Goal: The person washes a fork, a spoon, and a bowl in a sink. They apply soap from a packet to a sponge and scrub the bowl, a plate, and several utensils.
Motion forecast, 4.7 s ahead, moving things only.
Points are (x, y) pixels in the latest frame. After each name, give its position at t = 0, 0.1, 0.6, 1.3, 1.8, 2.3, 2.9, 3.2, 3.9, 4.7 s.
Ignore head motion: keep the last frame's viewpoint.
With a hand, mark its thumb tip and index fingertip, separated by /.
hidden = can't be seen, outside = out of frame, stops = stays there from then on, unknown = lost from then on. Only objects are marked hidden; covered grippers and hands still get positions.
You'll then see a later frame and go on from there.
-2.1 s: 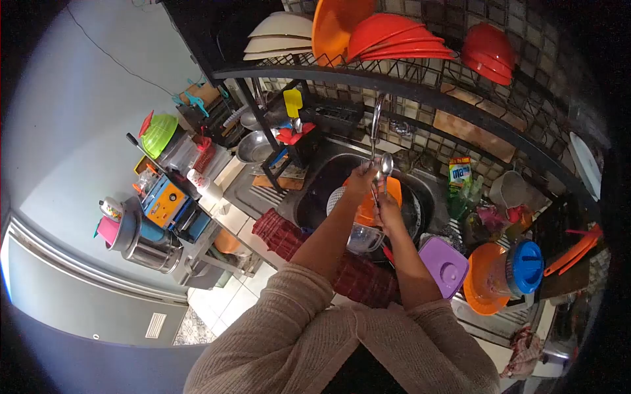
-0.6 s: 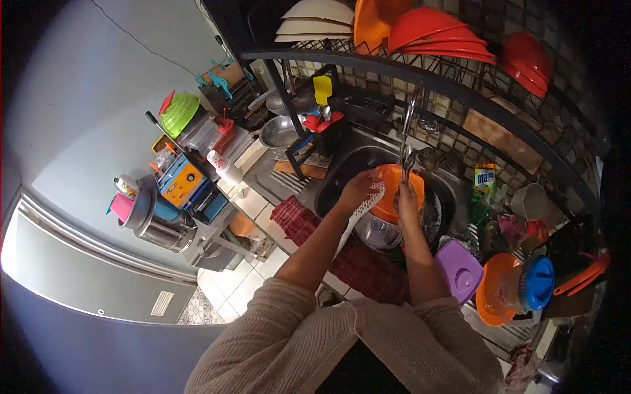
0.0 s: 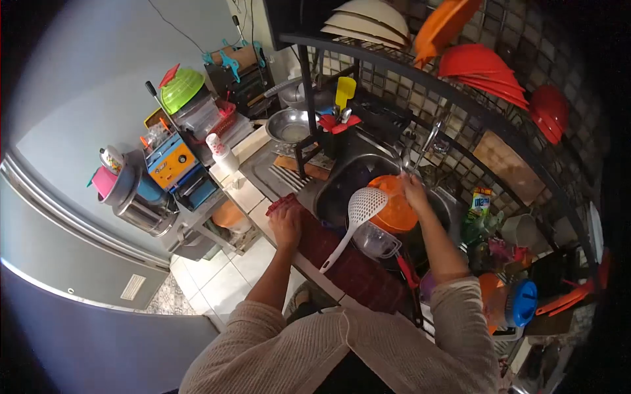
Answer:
metal fork and spoon bunch: (405, 167) (402, 173) (401, 185) (400, 189) (400, 177) (407, 185) (401, 186) (405, 183) (407, 179) (389, 180)
left hand: (298, 213)/(296, 210) (299, 214)/(297, 210) (292, 212)/(289, 207) (292, 211)/(291, 208) (373, 191)/(377, 185) (412, 171)/(413, 167) (405, 167)/(405, 173) (412, 175)/(419, 186) (413, 182)/(415, 183) (396, 176)/(395, 177)
right hand: (402, 175)/(400, 179) (401, 176)/(396, 181) (407, 179)/(394, 187) (400, 185)/(395, 184) (402, 179)/(391, 180) (409, 188)/(400, 192) (405, 190)/(394, 199) (410, 190)/(402, 199) (405, 194)/(397, 199) (402, 163)/(405, 172)

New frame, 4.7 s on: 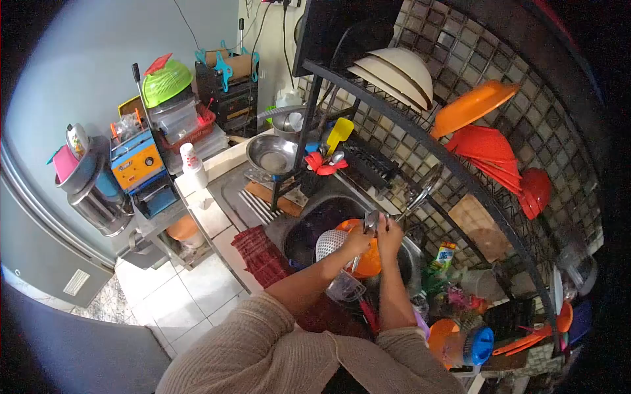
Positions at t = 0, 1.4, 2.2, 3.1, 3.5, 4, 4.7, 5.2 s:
metal fork and spoon bunch: (367, 230) (368, 234) (377, 234) (374, 228) (373, 227) (370, 233) (371, 233) (382, 234)
left hand: (375, 228)/(372, 228) (373, 237)/(371, 241) (372, 245)/(368, 251) (369, 242)/(363, 250) (369, 237)/(365, 245) (362, 241)/(357, 245) (359, 242)/(356, 247) (370, 242)/(366, 248)
right hand: (384, 216)/(384, 224) (389, 222)/(385, 224) (394, 224)/(394, 224) (379, 216)/(385, 216) (373, 213)/(390, 201) (375, 217)/(380, 213) (370, 225)/(377, 219) (384, 229)/(384, 229)

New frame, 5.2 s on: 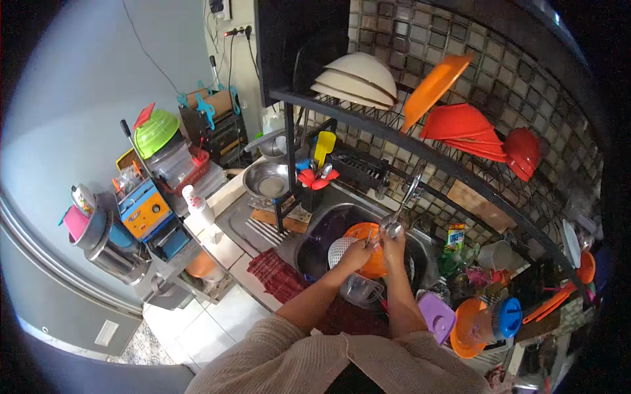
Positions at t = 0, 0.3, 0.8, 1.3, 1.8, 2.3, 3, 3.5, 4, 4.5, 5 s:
metal fork and spoon bunch: (385, 231) (385, 232) (378, 238) (384, 231) (383, 231) (389, 246) (395, 247) (392, 241) (383, 228) (388, 236) (385, 238)
left hand: (375, 242)/(373, 248) (376, 243)/(373, 253) (370, 242)/(370, 250) (372, 239)/(374, 246) (377, 230)/(378, 233) (392, 224)/(394, 229) (401, 220)/(406, 229) (394, 222)/(397, 225) (384, 220)/(386, 220) (378, 231)/(373, 227) (315, 243)/(315, 240)
right hand: (385, 227)/(385, 227) (389, 225)/(390, 228) (383, 225)/(380, 230) (385, 222)/(370, 230) (390, 224)/(383, 229) (396, 230)/(387, 232) (403, 227)/(394, 248) (394, 232)/(389, 243) (384, 224)/(376, 226) (388, 231)/(383, 241) (390, 224)/(382, 235)

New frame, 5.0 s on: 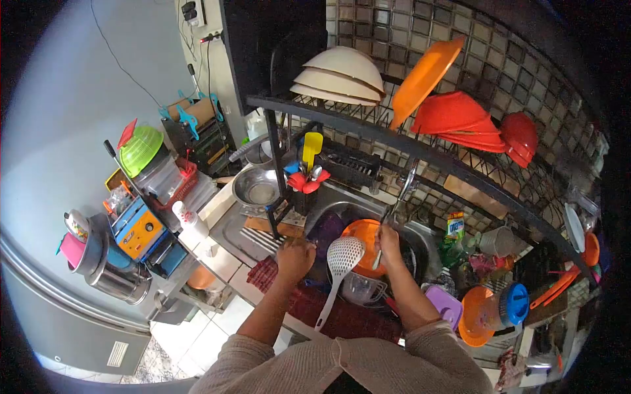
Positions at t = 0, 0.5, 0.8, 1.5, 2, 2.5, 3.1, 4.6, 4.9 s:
left hand: (312, 249)/(312, 245) (362, 243)/(362, 234) (400, 218)/(395, 211) (346, 217)/(352, 230) (332, 227)/(339, 232) (368, 221)/(380, 233) (346, 217)/(352, 226) (342, 277)/(341, 274) (361, 292)/(362, 289)
right hand: (387, 221)/(380, 233) (386, 228)/(383, 243) (396, 230)/(385, 240) (386, 223)/(384, 234) (384, 209)/(383, 226) (381, 223)/(379, 236) (375, 226)/(375, 242) (428, 284)/(426, 277) (419, 325)/(430, 311)

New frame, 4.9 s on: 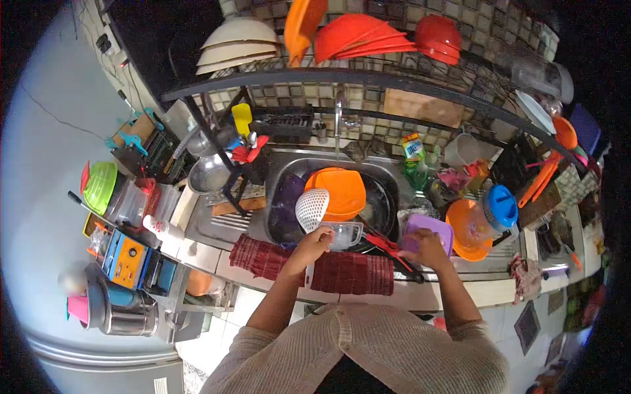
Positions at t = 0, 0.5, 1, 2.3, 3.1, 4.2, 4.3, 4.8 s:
white slotted skimmer: (312, 214) (322, 221) (328, 213) (307, 222) (319, 212) (296, 213) stops
pink sponge: (452, 178) (452, 178) (452, 178) (452, 178) (452, 178) (452, 173) (450, 173) (370, 189)
left hand: (332, 236)/(334, 233) (329, 256)/(331, 253) (325, 245)/(325, 241) (300, 286)/(299, 281) (319, 266)/(307, 253) (266, 270)/(263, 267) (268, 269)/(267, 266) (318, 240)/(317, 234)
right hand: (404, 253)/(411, 235) (419, 271)/(404, 248) (353, 200)/(345, 193) (350, 117)/(347, 121) (422, 198)/(420, 197) (454, 177)/(453, 166) (452, 179)/(453, 169) (377, 195)/(373, 184)

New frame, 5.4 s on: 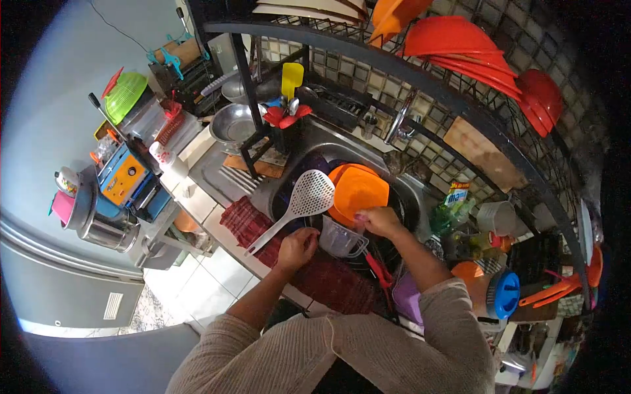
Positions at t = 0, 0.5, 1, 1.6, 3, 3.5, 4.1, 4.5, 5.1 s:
square orange plastic bowl: (360, 194) (355, 200) (338, 205) (329, 210) (336, 232) (330, 234) (334, 234) (342, 243) (366, 258)
pink sponge: (361, 218) (373, 210) (347, 248) (321, 217) hidden (340, 267) (369, 295) stops
green dish soap packet: (456, 196) (456, 196) (456, 196) (456, 196) (456, 196) (456, 196) (457, 203) (456, 201) (439, 198)
left hand: (314, 239)/(315, 233) (314, 239)/(314, 232) (319, 223)/(317, 215) (301, 219)/(310, 210) (302, 221)/(318, 216) (299, 231)/(309, 224) (302, 232)/(316, 225) (318, 243)/(314, 229) (384, 228)/(385, 199)
right hand: (362, 223)/(358, 217) (373, 210)/(373, 199) (353, 245)/(348, 234) (326, 240)/(317, 227) (341, 236)/(346, 224) (332, 252)/(330, 236) (466, 190)/(465, 187) (465, 188)/(465, 186) (456, 197)/(456, 188)

